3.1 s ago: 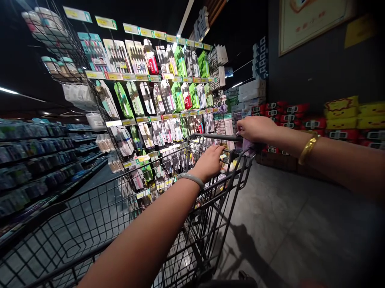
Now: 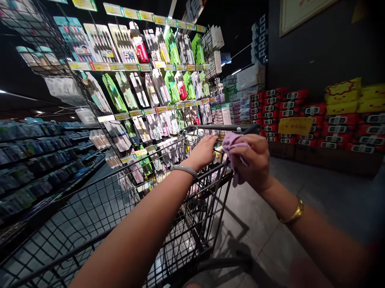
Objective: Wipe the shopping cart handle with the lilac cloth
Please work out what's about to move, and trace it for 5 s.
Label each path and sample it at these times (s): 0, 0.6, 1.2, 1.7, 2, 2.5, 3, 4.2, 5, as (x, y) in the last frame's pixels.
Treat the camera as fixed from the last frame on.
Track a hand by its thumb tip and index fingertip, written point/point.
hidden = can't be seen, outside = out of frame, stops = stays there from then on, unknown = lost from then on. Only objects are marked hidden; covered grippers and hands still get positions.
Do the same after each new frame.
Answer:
lilac cloth: (235, 154) (222, 172) (221, 175) (211, 203) (217, 195) (231, 196) (236, 197) (218, 207) (211, 201)
black wire shopping cart: (155, 211) (156, 212) (156, 215) (146, 230) (142, 232) (147, 235) (161, 229) (213, 205) (228, 192)
left hand: (213, 153)/(219, 138) (213, 153)/(220, 138) (180, 182)/(179, 176) (161, 192)/(154, 214) (162, 193)/(156, 212) (172, 196)/(167, 215) (165, 207)/(156, 233) (175, 194)/(169, 208) (186, 190)/(180, 202)
right hand: (229, 161)/(228, 160) (226, 175)/(224, 175) (209, 169)/(205, 165) (191, 177)/(189, 177) (196, 175)/(196, 174) (209, 177)/(209, 176) (217, 178)/(216, 178) (205, 186)/(207, 183) (204, 182)/(204, 180)

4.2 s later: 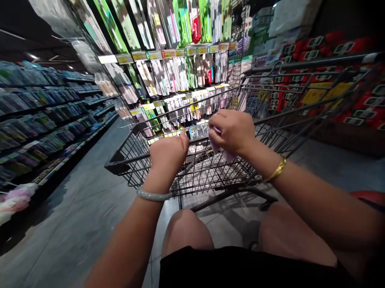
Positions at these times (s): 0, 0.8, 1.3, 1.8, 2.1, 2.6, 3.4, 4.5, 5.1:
lilac cloth: (221, 148) (216, 144) (232, 129) (240, 123) (209, 138) (218, 138) (244, 131) (251, 128) (236, 130)
black wire shopping cart: (217, 148) (232, 139) (227, 138) (221, 139) (226, 137) (232, 136) (231, 139) (229, 138) (235, 137)
left hand: (184, 134)/(177, 148) (193, 133)/(187, 145) (176, 133)/(175, 151) (182, 134)/(180, 150) (197, 135)/(192, 150) (204, 134)/(198, 148) (202, 134)/(196, 150) (196, 136)/(196, 149) (217, 136)/(207, 141)
right hand: (213, 128)/(214, 128) (211, 127)/(211, 127) (232, 118)/(230, 116) (240, 114)/(237, 110) (208, 136)/(206, 129) (220, 133)/(217, 127) (246, 117)/(242, 115) (254, 115)/(250, 113) (238, 122)/(234, 120)

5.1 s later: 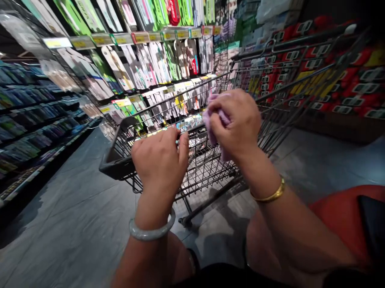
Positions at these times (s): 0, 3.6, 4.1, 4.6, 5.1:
lilac cloth: (213, 124) (196, 135) (193, 135) (194, 136) (196, 136)
black wire shopping cart: (214, 134) (192, 150) (192, 148) (194, 148) (195, 146)
left hand: (187, 134)/(179, 141) (163, 137)/(163, 156) stops
right hand: (214, 113)/(210, 111) (201, 126)/(195, 121) (197, 129)/(191, 125) unknown

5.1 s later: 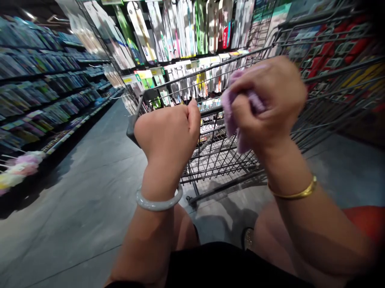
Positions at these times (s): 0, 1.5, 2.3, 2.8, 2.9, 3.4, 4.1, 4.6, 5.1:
lilac cloth: (235, 108) (241, 109) (201, 113) (183, 117) (193, 116) (191, 134) (230, 107) (243, 103) (227, 109)
black wire shopping cart: (230, 120) (227, 121) (227, 122) (228, 122) (226, 122) (222, 123) (224, 123) stops
left hand: (195, 101)/(189, 129) (194, 102)/(188, 128) (189, 103)/(184, 130) (165, 101)/(166, 128) (167, 101)/(167, 129) (166, 101)/(165, 131) stops
right hand: (237, 95)/(232, 93) (243, 88)/(241, 83) (204, 125)/(200, 117) (186, 140)/(180, 143) (196, 129)/(190, 127) (194, 141)/(192, 138) (235, 98)/(233, 92) (248, 94)/(245, 85) (226, 105)/(227, 99)

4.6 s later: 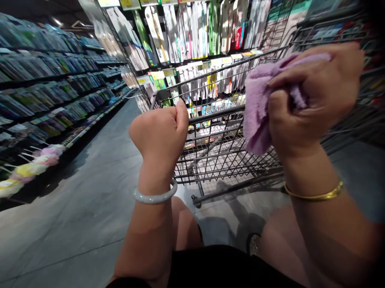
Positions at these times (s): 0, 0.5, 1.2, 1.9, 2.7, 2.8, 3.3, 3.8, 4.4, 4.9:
lilac cloth: (260, 104) (242, 110) (238, 112) (275, 102) (264, 114) (274, 111) (278, 102) (259, 107) (245, 119) (229, 119)
black wire shopping cart: (241, 124) (241, 125) (242, 122) (246, 123) (252, 120) (251, 120) (250, 118) (251, 118) (245, 118) (245, 118)
left hand: (180, 102)/(177, 132) (179, 102)/(177, 130) (175, 101)/(175, 128) (173, 102)/(172, 128) (169, 104)/(168, 129) (170, 104)/(168, 128) (171, 105)/(170, 129) stops
right hand: (267, 95)/(264, 86) (242, 106)/(243, 100) (233, 117)/(236, 104) (273, 92)/(276, 74) (264, 103)/(262, 89) (271, 98)/(269, 84) (273, 91)/(273, 78) (257, 102)/(256, 90) (243, 122)/(238, 117) (225, 131)/(218, 127)

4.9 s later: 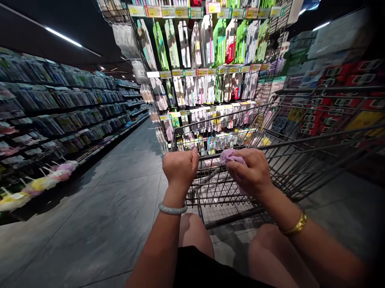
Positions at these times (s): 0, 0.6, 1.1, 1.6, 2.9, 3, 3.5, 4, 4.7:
lilac cloth: (232, 160) (205, 166) (202, 172) (203, 175) (233, 172) (232, 174) (238, 177) (250, 175) (266, 172)
right hand: (229, 167)/(225, 165) (204, 178)/(200, 177) (201, 183)/(198, 183) (201, 185)/(198, 185) (230, 172)/(229, 170) (231, 174)/(229, 172) (238, 177)/(236, 176) (252, 172)/(251, 169) (265, 168)/(266, 165)

